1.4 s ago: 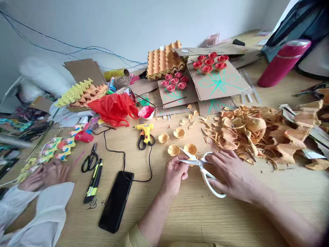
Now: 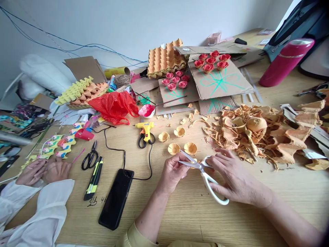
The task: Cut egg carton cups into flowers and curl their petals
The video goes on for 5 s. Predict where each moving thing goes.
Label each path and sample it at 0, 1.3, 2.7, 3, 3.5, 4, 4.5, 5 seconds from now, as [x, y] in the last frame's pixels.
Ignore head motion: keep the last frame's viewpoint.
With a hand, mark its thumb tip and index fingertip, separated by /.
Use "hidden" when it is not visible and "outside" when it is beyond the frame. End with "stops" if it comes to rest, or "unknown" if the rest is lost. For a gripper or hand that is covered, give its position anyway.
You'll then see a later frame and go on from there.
white-handled scissors: [204, 172] [206, 170] [214, 160] [212, 160] [208, 173] [204, 173] stops
red-stained egg carton cup: [185, 163] [188, 165] [200, 163] [192, 159] [178, 155] [182, 155] [183, 156] [185, 158]
left hand: [192, 164]/[191, 165] [193, 167]/[182, 157] [204, 174]/[203, 165] [197, 167]/[195, 164] [182, 161]/[183, 153] [185, 161]/[185, 163] [186, 164]/[185, 165] [191, 165]/[189, 165]
right hand: [206, 182]/[209, 173] [208, 176]/[208, 173] [205, 172]/[208, 163] [206, 172]/[210, 169] [210, 177]/[204, 186] [201, 182]/[205, 182] [202, 179]/[204, 178] [202, 180]/[205, 173]

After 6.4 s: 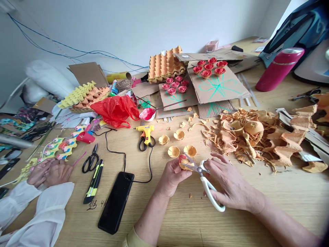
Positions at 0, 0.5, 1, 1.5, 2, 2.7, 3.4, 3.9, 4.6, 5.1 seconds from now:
white-handled scissors: [203, 177] [204, 178] [204, 178] [203, 177] [203, 177] [210, 162] [210, 160] [208, 176] [208, 168] [201, 173]
red-stained egg carton cup: [185, 162] [184, 161] [184, 161] [184, 160] [183, 160] [190, 163] [196, 172] [186, 167] [184, 160] [179, 160]
left hand: [194, 173]/[191, 167] [192, 172]/[190, 167] [191, 172]/[190, 168] [191, 170]/[190, 168] [188, 170]/[187, 165] [194, 172]/[192, 162] [200, 174]/[199, 176] [184, 169]/[187, 157] [186, 162]/[182, 163] [182, 160]/[180, 158]
right hand: [204, 189]/[207, 180] [205, 189]/[211, 183] [205, 189]/[211, 182] [205, 188]/[211, 180] [205, 186]/[216, 184] [205, 174]/[207, 172] [204, 178]/[206, 172] [213, 179]/[206, 191] [206, 175]/[212, 183] [203, 179]/[207, 181]

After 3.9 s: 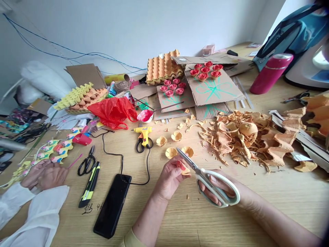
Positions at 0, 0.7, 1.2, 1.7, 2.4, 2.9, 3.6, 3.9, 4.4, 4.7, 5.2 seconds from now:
white-handled scissors: [205, 177] [204, 169] [198, 174] [197, 173] [197, 173] [198, 174] stops
red-stained egg carton cup: [184, 168] [181, 161] [176, 161] [176, 161] [177, 162] [177, 163] [180, 165] [182, 167] [182, 167] [179, 164] [180, 165]
left hand: [181, 170]/[184, 158] [183, 163]/[180, 164] [179, 161]/[177, 159] [178, 161]/[177, 160] [184, 164]/[182, 163] [184, 164]/[183, 163] [186, 166]/[183, 165] [186, 168]/[184, 166] [186, 168]/[184, 167] [185, 167]/[183, 168] [184, 166]/[184, 166]
right hand: [209, 179]/[202, 192] [202, 176]/[208, 184] [200, 180]/[204, 182] [200, 179]/[203, 177] [198, 182]/[202, 175] [198, 185]/[201, 174] [198, 186]/[202, 175] [198, 187]/[203, 178] [200, 190]/[206, 183] [200, 189]/[205, 184] [200, 186]/[203, 177]

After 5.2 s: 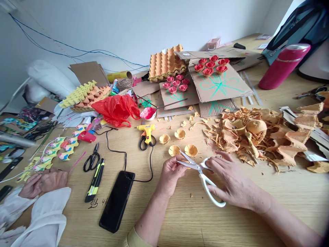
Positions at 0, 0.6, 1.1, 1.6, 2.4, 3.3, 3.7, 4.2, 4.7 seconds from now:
white-handled scissors: [203, 174] [204, 175] [204, 176] [203, 175] [204, 179] [214, 163] [211, 157] [215, 155] [216, 156]
red-stained egg carton cup: [184, 163] [186, 164] [185, 163] [184, 163] [185, 165] [190, 169] [195, 174] [201, 172] [201, 167]
left hand: [188, 164]/[188, 164] [187, 163]/[186, 163] [187, 163]/[188, 165] [188, 164]/[188, 166] [190, 166]/[189, 166] [191, 167]/[187, 171] [206, 180]/[199, 166] [208, 183]/[202, 165] [201, 177]/[204, 168]
right hand: [204, 185]/[208, 176] [204, 182]/[209, 181] [207, 187]/[207, 181] [207, 187]/[206, 180] [206, 188]/[210, 184] [213, 170]/[213, 177] [205, 176]/[205, 170] [206, 175]/[207, 162] [204, 175]/[208, 166]

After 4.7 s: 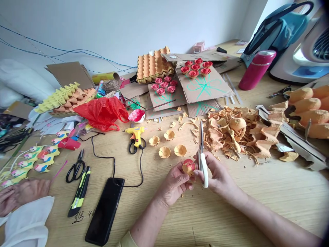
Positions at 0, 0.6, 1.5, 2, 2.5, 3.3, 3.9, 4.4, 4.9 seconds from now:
white-handled scissors: [203, 155] [206, 155] [207, 146] [211, 143] [196, 165] [195, 164] [195, 166] [195, 168] [195, 170]
red-stained egg carton cup: [189, 167] [191, 162] [195, 169] [180, 159] [178, 156] [175, 155] [178, 159] [179, 159] [176, 158]
left hand: [190, 176]/[192, 167] [198, 171]/[195, 167] [196, 171]/[191, 170] [179, 159]/[179, 158] [178, 157]/[176, 158] [181, 156]/[177, 156] [183, 159]/[182, 157] [183, 161]/[182, 159] [182, 160]/[181, 160]
right hand: [192, 174]/[196, 164] [197, 172]/[201, 163] [199, 164]/[200, 153] [206, 157]/[205, 151] [198, 170]/[201, 169] [197, 169]/[199, 164] [195, 173]/[197, 165] [194, 176]/[201, 170] [196, 177]/[205, 174]

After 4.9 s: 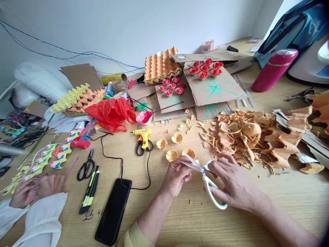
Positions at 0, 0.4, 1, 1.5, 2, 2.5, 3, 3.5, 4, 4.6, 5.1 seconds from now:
white-handled scissors: [205, 176] [205, 177] [204, 179] [205, 175] [212, 161] [217, 158] [218, 162] [215, 170] [215, 172] [210, 169] [211, 169]
red-stained egg carton cup: [186, 163] [184, 162] [182, 163] [184, 163] [195, 175] [202, 177] [200, 169] [199, 171] [198, 170] [188, 163] [191, 155]
left hand: [192, 167]/[191, 166] [192, 167]/[191, 167] [189, 169]/[189, 170] [189, 167]/[186, 168] [200, 178]/[193, 165] [211, 191]/[206, 167] [204, 181]/[200, 164] [204, 184]/[203, 176] [204, 183]/[202, 177] [193, 173]/[189, 168] [195, 163]/[192, 163]
right hand: [206, 184]/[216, 182] [206, 184]/[215, 183] [205, 185]/[215, 185] [206, 180]/[210, 182] [207, 177]/[207, 172] [208, 174]/[208, 164] [207, 176]/[208, 168] [205, 179]/[208, 175] [205, 179]/[206, 175] [204, 177]/[206, 174] [207, 175]/[209, 180]

